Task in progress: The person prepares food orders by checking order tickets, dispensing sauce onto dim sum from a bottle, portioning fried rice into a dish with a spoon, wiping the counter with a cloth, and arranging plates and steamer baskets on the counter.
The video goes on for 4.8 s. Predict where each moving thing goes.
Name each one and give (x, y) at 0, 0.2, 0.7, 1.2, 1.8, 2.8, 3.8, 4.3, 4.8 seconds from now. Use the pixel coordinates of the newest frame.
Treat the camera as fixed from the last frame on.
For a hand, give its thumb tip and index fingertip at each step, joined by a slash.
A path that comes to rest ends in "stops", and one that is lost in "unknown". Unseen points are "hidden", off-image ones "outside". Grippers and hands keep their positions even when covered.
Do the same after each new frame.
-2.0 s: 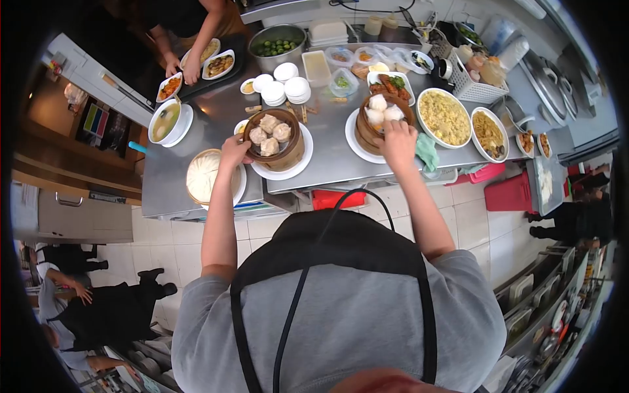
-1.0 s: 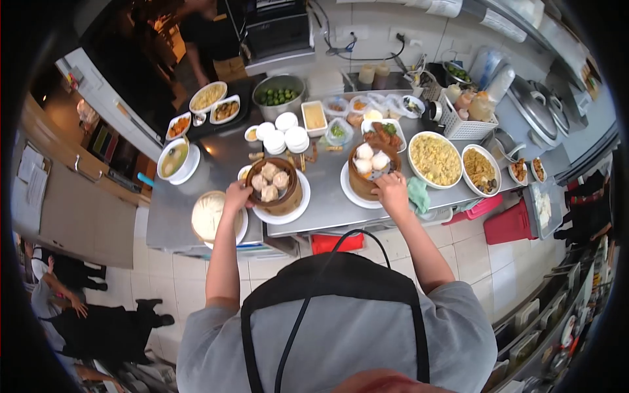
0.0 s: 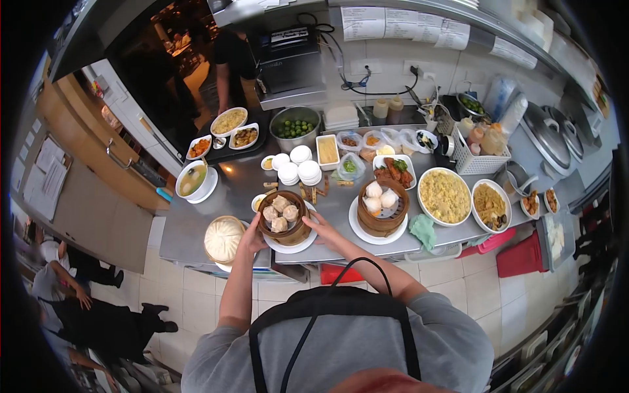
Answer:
siomai bamboo steamer on white plate: (285, 219) (290, 225) (193, 200) (166, 240) hidden (173, 231) stops
left hand: (258, 212)/(271, 216) (261, 218)/(271, 222) (164, 206)/(180, 201) (148, 244)/(158, 248) unknown
right hand: (305, 218)/(311, 212) (311, 222)/(315, 216) (202, 197)/(214, 185) (168, 232)/(170, 233) (261, 237)/(262, 234) (299, 190)/(299, 188) (239, 196)/(239, 194) (282, 256)/(280, 259) (394, 319)/(397, 309)

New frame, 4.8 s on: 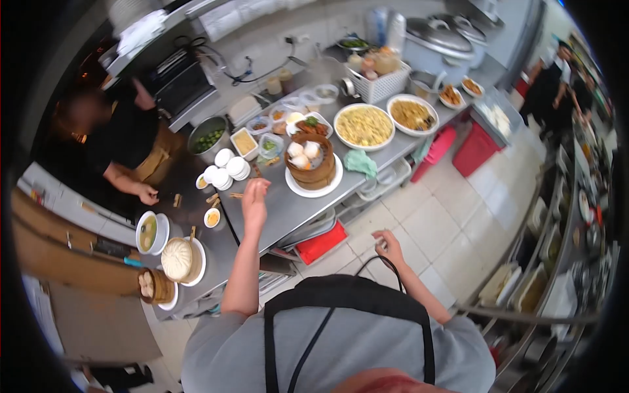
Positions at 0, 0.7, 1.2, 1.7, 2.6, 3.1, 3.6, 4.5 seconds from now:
wooden clothespin: (177, 200) (177, 200) (177, 200) (177, 200) (177, 200) (177, 200) (177, 200) (204, 187)
left hand: (260, 185)/(266, 188) (212, 65)/(206, 60) (206, 36)/(209, 35) (210, 32)/(212, 29) (206, 39)/(212, 34) (223, 145)/(222, 145) (171, 316)/(174, 316) (164, 308)/(166, 307)
right hand: (377, 246)/(374, 235) (364, 175)/(363, 170) (367, 159)/(365, 157) (357, 166)/(354, 165) (357, 165)/(355, 164) (340, 182)/(340, 181) (202, 208)/(199, 207) (190, 192)/(188, 192)

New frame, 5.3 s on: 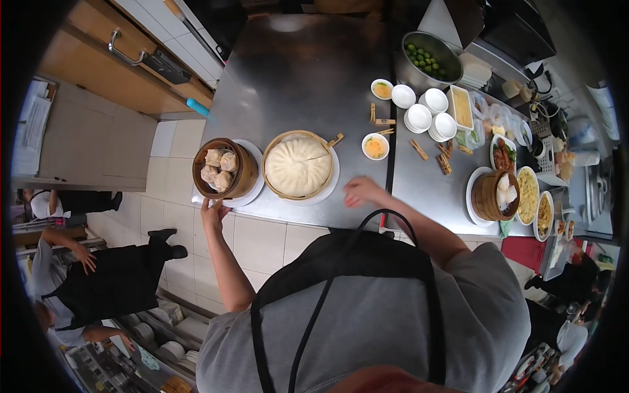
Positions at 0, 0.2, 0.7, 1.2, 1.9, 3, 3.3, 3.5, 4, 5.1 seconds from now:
siomai bamboo steamer on white plate: (226, 170) (227, 168) (237, 93) (253, 48) stops
large bun in steamer on white plate: (299, 166) (299, 165) (304, 91) (312, 47) stops
wooden clothespin: (335, 140) (335, 140) (333, 69) (334, 29) (338, 30) (338, 30) (338, 30) (338, 30) hidden hidden
white paper order ticket: hidden hidden hidden hidden hidden (543, 12) (543, 12) (544, 10) (569, 138) (591, 215)
white paper order ticket: hidden hidden hidden hidden hidden hidden hidden hidden (575, 186) (587, 228)
left hand: (220, 199)/(216, 193) (220, 197)/(215, 190) (230, 126)/(226, 120) (242, 76)/(240, 71) (326, 117)/(325, 113) (455, 158)/(455, 149) (490, 153)/(488, 150) (514, 159)/(516, 147) (579, 161)/(577, 144) (588, 228)/(591, 215)
right hand: (346, 185)/(346, 187) (328, 183)/(328, 186) (332, 110)/(335, 109) (334, 61)/(342, 62) (390, 115)/(390, 110) (561, 121)/(564, 112) unknown

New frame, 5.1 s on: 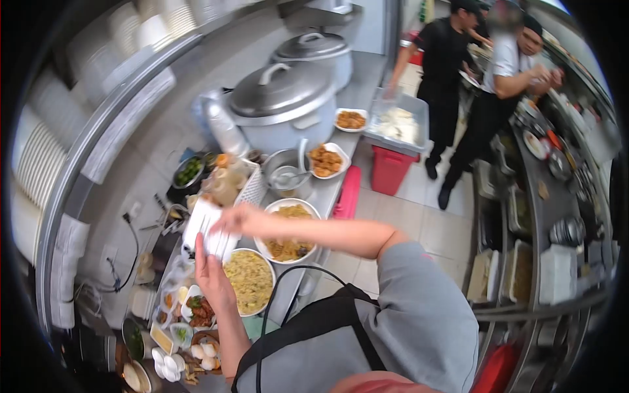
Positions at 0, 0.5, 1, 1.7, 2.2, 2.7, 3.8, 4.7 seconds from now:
white paper order ticket: (204, 226) (594, 120) hidden hidden hidden hidden hidden hidden
left hand: (209, 258)/(196, 238) (192, 301)/(182, 281) (213, 301)/(211, 291) (153, 331)/(137, 317) unknown
right hand: (228, 225)/(214, 220) (558, 85)/(581, 102) unknown

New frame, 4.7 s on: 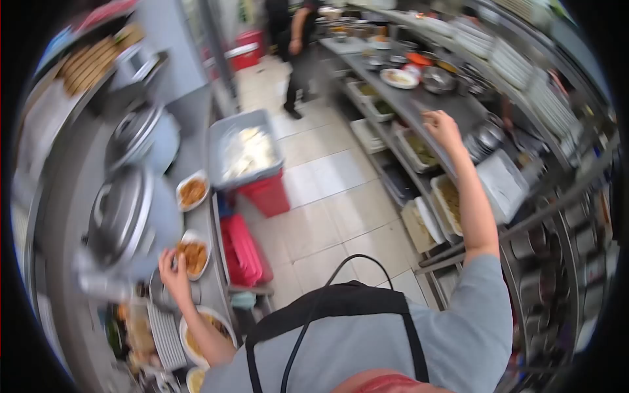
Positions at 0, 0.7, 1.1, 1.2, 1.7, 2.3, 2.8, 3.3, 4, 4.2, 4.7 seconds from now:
white square dish: hidden hidden hidden hidden hidden outside outside (388, 14) (355, 13) (331, 24) (290, 121)
teal cloth: hidden hidden hidden hidden outside outside outside (386, 5) (396, 9) (377, 1) hidden
left hand: (182, 255)/(176, 250) (300, 132)/(294, 128) (285, 100)/(281, 98) (292, 83)/(288, 81) (321, 47)/(319, 45) unknown
right hand: (428, 125)/(429, 116) (447, 59)/(446, 55) (403, 21)/(399, 19) (402, 16)/(399, 14) outside outside outside (389, 10)/(389, 4) (395, 1)/outside (342, 9)/(340, 5) (266, 117)/(268, 118)

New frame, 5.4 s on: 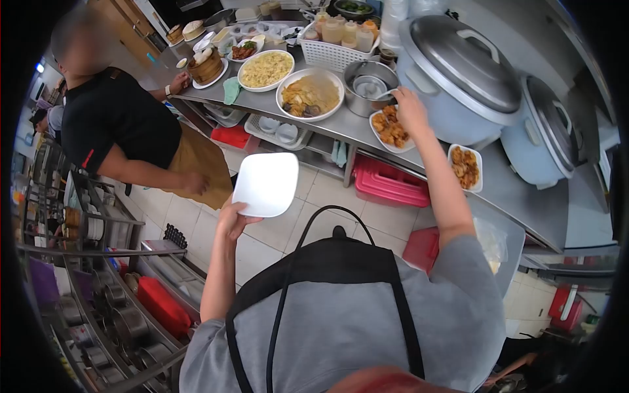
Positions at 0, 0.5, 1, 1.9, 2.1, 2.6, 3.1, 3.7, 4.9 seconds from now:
white square dish: (265, 184) (212, 134) (216, 57) (232, 42) (235, 43) (247, 47) (242, 46) (236, 45) (237, 42)
white plastic rice spoon: (377, 93) (372, 79) (269, 61) (268, 73) (270, 71) (254, 46) (275, 60) (273, 72) (272, 53)
left hand: (247, 206)/(250, 189) (195, 150)/(200, 141) (200, 68)/(207, 62) (219, 45)/(228, 38) (221, 47)/(231, 38) (233, 51)/(245, 42) (226, 51)/(238, 43) (221, 51)/(231, 42) (222, 48)/(233, 41)
right hand: (399, 103)/(397, 98) (383, 56)/(385, 58) (277, 68)/(282, 64) (266, 76)/(271, 71) (269, 75)/(274, 70) (256, 49)/(263, 47) (276, 66)/(280, 64) (273, 76)/(277, 72) (274, 60)/(274, 59)

